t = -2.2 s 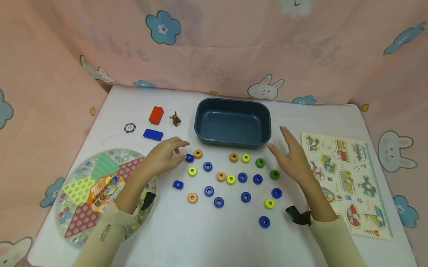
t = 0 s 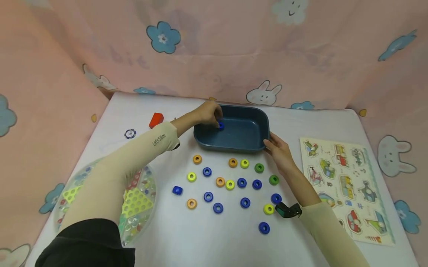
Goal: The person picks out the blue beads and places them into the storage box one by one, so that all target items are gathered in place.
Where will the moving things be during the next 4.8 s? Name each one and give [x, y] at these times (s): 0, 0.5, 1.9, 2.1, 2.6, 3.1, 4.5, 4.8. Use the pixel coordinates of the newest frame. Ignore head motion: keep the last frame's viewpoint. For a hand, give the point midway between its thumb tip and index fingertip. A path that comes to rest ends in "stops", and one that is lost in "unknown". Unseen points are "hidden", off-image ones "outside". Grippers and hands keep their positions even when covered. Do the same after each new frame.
blue ring bead: [177, 191] [177, 191] [201, 139] [211, 125] [221, 135] stops
blue ring bead: [207, 172] [207, 172] [207, 172] [207, 172] [207, 172] [207, 172] [207, 165] [217, 141]
left hand: [221, 122] [203, 143] [204, 142] [214, 128] [223, 136] [219, 140] [211, 167] [219, 144]

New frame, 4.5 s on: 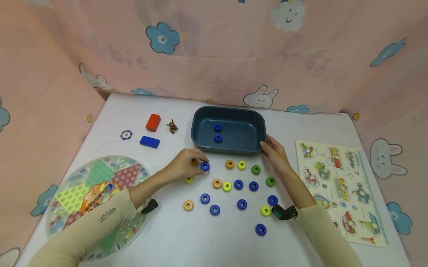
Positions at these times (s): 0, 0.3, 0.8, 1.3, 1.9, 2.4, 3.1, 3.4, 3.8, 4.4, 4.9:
blue ring bead: [205, 166] [215, 142] [230, 126] stops
blue ring bead: [205, 198] [205, 198] [205, 198] [205, 198] [205, 198] [206, 202] [225, 141] [230, 130] [228, 137] stops
left hand: [208, 168] [217, 145] [232, 128] [231, 127] [213, 186] [208, 205] [226, 145] [232, 132] [231, 135] [223, 163] [217, 216]

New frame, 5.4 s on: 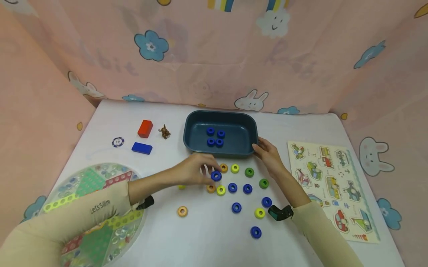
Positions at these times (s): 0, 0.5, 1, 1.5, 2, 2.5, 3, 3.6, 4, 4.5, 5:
blue ring bead: [216, 176] [219, 130] [218, 132] stops
blue ring bead: [232, 188] [232, 188] [232, 188] [232, 188] [234, 191] [234, 170] [216, 128] [206, 127] [199, 126] stops
blue ring bead: [236, 208] [236, 208] [236, 208] [236, 208] [236, 208] [236, 208] [236, 208] [236, 208] [236, 208] [237, 208] [224, 148]
left hand: [219, 179] [221, 132] [220, 131] [229, 161] [236, 193] [236, 173] [219, 129] [226, 144] [237, 191] [240, 211] [227, 152]

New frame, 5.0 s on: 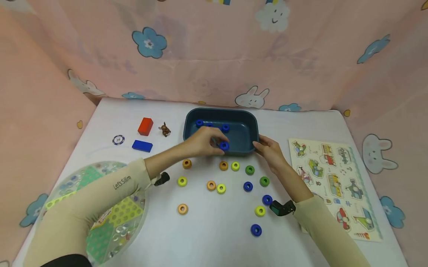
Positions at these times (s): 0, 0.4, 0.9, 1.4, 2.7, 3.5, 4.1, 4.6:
blue ring bead: [224, 146] [213, 136] [211, 140] stops
blue ring bead: [248, 186] [248, 186] [248, 186] [248, 186] [239, 136] [223, 136] stops
left hand: [227, 150] [214, 129] [188, 123] [187, 131] stops
right hand: [256, 139] [256, 138] [256, 138] [263, 150] [240, 137] [250, 144] [267, 205] [268, 195]

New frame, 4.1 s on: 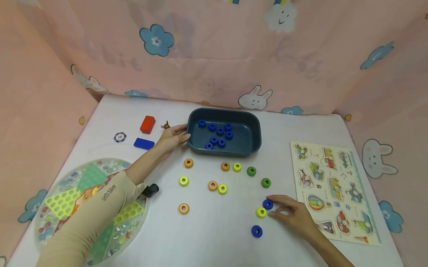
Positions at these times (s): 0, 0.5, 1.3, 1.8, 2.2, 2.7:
blue ring bead: [267, 204] [271, 195] [239, 125] [248, 130] stops
right hand: [269, 206] [271, 196] [239, 125] [249, 139] [262, 199] [258, 236]

